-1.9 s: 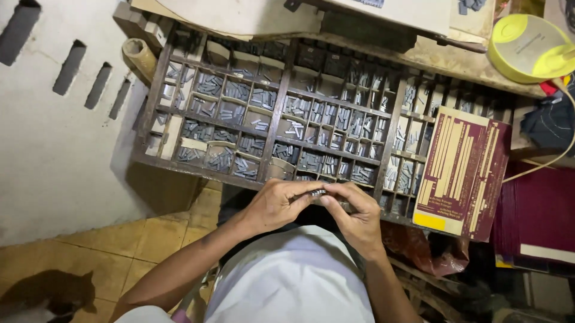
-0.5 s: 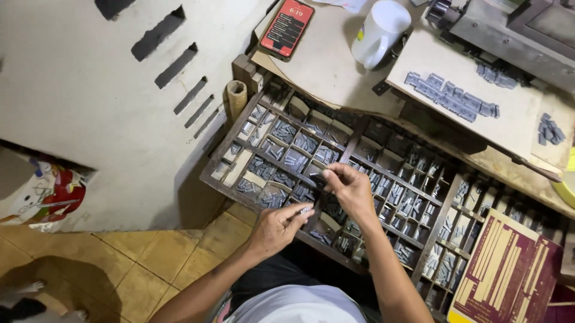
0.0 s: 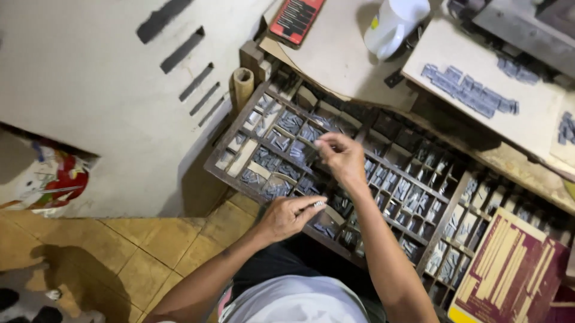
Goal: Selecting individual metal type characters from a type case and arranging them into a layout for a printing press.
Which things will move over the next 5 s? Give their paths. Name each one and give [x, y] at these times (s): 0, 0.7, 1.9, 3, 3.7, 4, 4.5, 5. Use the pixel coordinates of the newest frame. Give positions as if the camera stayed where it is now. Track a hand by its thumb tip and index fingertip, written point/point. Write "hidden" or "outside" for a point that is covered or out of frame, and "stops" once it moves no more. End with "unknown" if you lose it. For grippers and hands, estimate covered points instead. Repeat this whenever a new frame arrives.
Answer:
small bunch of metal type: [319, 205] [332, 213] [337, 241] [333, 222] [310, 238] [308, 228] [331, 227] [343, 228]
left hand: [319, 209]/[327, 201] [331, 213]/[341, 205] [343, 246]/[350, 237] [330, 224]/[340, 212] [316, 241]/[331, 230] [313, 230]/[326, 217] [335, 234]/[349, 221] [347, 235]/[362, 221]
right hand: [316, 143]/[318, 136] [334, 217]/[334, 206] [358, 219]/[360, 211] [332, 228]/[332, 215] [248, 173]/[248, 169] [301, 175]/[308, 154] [354, 222]/[363, 206] [404, 224]/[406, 218]

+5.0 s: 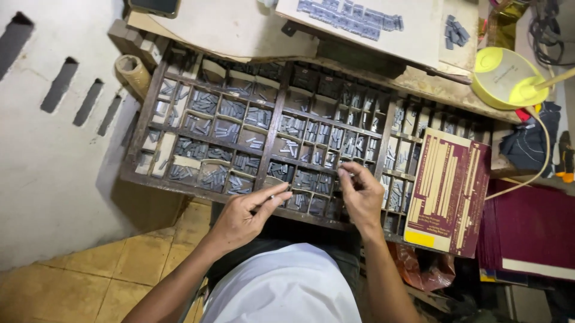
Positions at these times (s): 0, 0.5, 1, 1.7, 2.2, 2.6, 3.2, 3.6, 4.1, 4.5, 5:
small bunch of metal type: [370, 33] [370, 33] [370, 33] [370, 33] [377, 37] [383, 41] [392, 46] [391, 43] [392, 41] [399, 44] [332, 172]
left hand: [277, 202]/[289, 183] [276, 198]/[288, 181] [265, 181]/[269, 162] [269, 147]/[263, 117] [308, 50]/outside [306, 61]/outside [317, 68]/[326, 12] [320, 68]/[327, 15] [322, 81]/[327, 7] [360, 79]/[375, 52] [324, 178]/[335, 165]
right hand: [342, 173]/[341, 167] [279, 208]/[280, 194] [332, 167]/[337, 153] [367, 47]/[373, 23] [362, 51]/[367, 32] [360, 51]/[369, 28] [372, 44]/[377, 29] [366, 42]/[376, 29] [381, 55]/[383, 34] [386, 60]/[408, 15] [327, 182]/[337, 159]

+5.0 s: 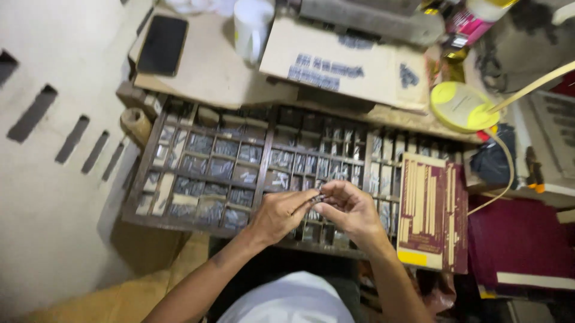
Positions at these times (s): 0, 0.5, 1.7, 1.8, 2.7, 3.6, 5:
small bunch of metal type: [318, 197] [315, 217] [243, 260] [235, 254] [231, 239] [205, 231] [296, 227]
left hand: [311, 204]/[320, 191] [315, 217]/[322, 208] [260, 263]/[266, 253] [251, 257]/[256, 242] [243, 234]/[245, 221] [216, 235]/[223, 225] [295, 228]/[305, 217]
right hand: [315, 208]/[322, 186] [318, 224]/[321, 214] [182, 203]/[184, 206] [164, 189]/[166, 197] [247, 237]/[242, 228] [208, 205]/[205, 198] [298, 231]/[297, 220]

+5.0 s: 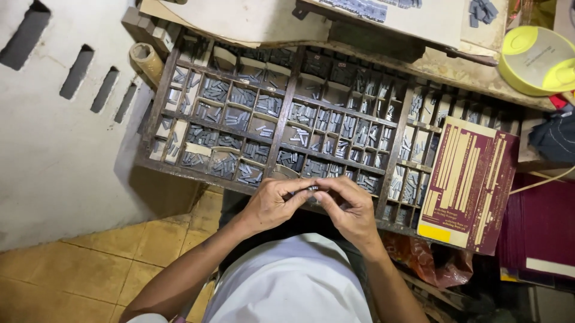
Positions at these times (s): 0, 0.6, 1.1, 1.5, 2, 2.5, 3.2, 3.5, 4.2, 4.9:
small bunch of metal type: [313, 188] [250, 212] [240, 199] [258, 187] [269, 189] [265, 187] hidden hidden hidden hidden
left hand: [311, 189]/[323, 179] [253, 217]/[260, 206] [243, 202]/[253, 194] [261, 195]/[271, 181] [266, 192]/[275, 178] [265, 194]/[271, 179] [232, 126]/[231, 118] [240, 144]/[235, 130] [234, 149]/[232, 138] [227, 149]/[228, 137]
right hand: [314, 193]/[314, 180] [201, 158]/[201, 154] [244, 153]/[243, 152] [324, 143]/[322, 135] [267, 196]/[264, 183] [266, 189]/[266, 185] [295, 174]/[294, 171] [338, 181]/[337, 176] [352, 161]/[373, 139] [256, 175]/[254, 171]

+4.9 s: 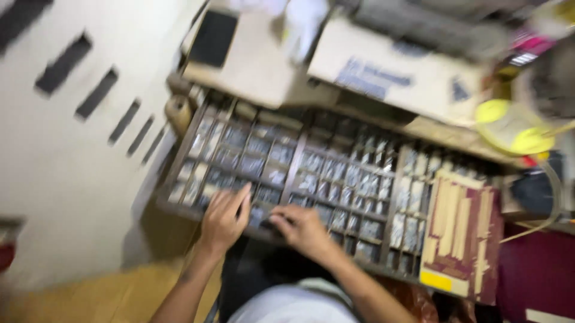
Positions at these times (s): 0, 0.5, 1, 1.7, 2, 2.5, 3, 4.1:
small bunch of metal type: [376, 91] [376, 91] [379, 90] [392, 96] [383, 116] [333, 212] [331, 227] [277, 260]
left hand: [247, 194]/[250, 183] [247, 198]/[247, 185] [250, 198]/[249, 185] [289, 182]/[289, 167] [368, 139]/[367, 105] [332, 215]/[343, 205] [332, 227]/[342, 217] [280, 263]/[289, 261]
right hand: [272, 219]/[270, 214] [391, 116]/[395, 104] [365, 96]/[372, 80] [391, 101]/[393, 85] [378, 129]/[387, 102] [337, 220]/[342, 205] [334, 233]/[337, 223] [304, 237]/[304, 231]

